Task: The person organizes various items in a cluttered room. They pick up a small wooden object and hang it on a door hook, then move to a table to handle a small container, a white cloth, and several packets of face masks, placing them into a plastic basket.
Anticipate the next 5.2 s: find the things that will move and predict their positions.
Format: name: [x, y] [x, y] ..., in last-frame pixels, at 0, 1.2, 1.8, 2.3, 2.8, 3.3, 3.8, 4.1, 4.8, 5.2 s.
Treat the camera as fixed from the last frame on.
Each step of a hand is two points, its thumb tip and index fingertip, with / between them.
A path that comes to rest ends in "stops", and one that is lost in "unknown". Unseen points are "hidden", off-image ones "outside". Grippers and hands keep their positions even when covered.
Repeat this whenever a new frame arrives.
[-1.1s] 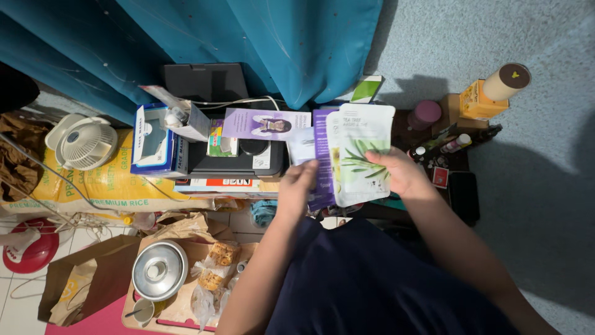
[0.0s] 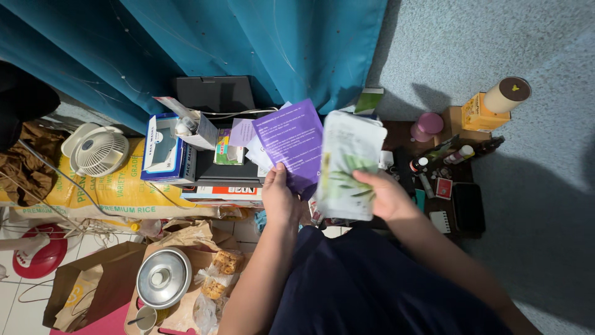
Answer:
stack of green, white and purple face mask packets: [342, 166] [307, 195] [336, 168] [327, 173] [329, 150] [380, 119] [377, 143] [377, 169] [444, 212] [416, 178]
left hand: [278, 165]/[286, 162] [268, 177]/[276, 166] [285, 167]/[298, 176] [325, 191]/[311, 173] [313, 169]/[294, 144] [257, 155]/[294, 138] [294, 137]/[299, 135] [340, 162]/[351, 166] [353, 186]/[343, 190] [316, 167]/[334, 180]
right hand: [357, 172]/[349, 166] [351, 212]/[335, 206] [346, 173]/[340, 158] [338, 176]/[342, 158] [338, 158]/[336, 144] [357, 146]/[373, 120] [365, 165]/[363, 148] [371, 186]/[366, 174] [439, 225]/[430, 216] [418, 187]/[405, 182]

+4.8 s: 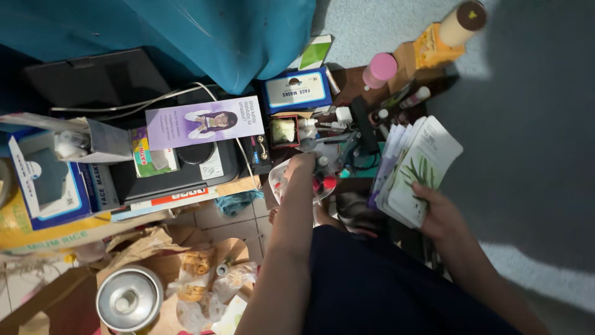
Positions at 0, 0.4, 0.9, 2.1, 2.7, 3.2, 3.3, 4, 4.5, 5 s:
stack of green, white and purple face mask packets: [416, 170] [384, 139] [316, 134] [392, 112] [435, 129] [439, 137] [433, 131] [377, 113] [323, 121] [276, 179]
small jar with blue lid: hidden [286, 154] [251, 192] [276, 180] [312, 158] [332, 145] hidden hidden hidden hidden
left hand: [316, 154]/[305, 159] [273, 151]/[296, 160] [226, 194]/[270, 181] [284, 190]/[273, 172] [355, 176]/[353, 164] [354, 153]/[344, 150] [351, 173]/[350, 167] [287, 192]/[285, 192] [297, 196]/[293, 190] [301, 196]/[292, 193]
right hand: [414, 186]/[403, 176] [388, 151]/[373, 145] [325, 144]/[308, 146] [395, 129]/[377, 118] [436, 145]/[421, 136] [441, 150]/[428, 144] [434, 145]/[421, 140] [376, 133]/[366, 119] [323, 139]/[319, 122] [290, 171]/[283, 164]

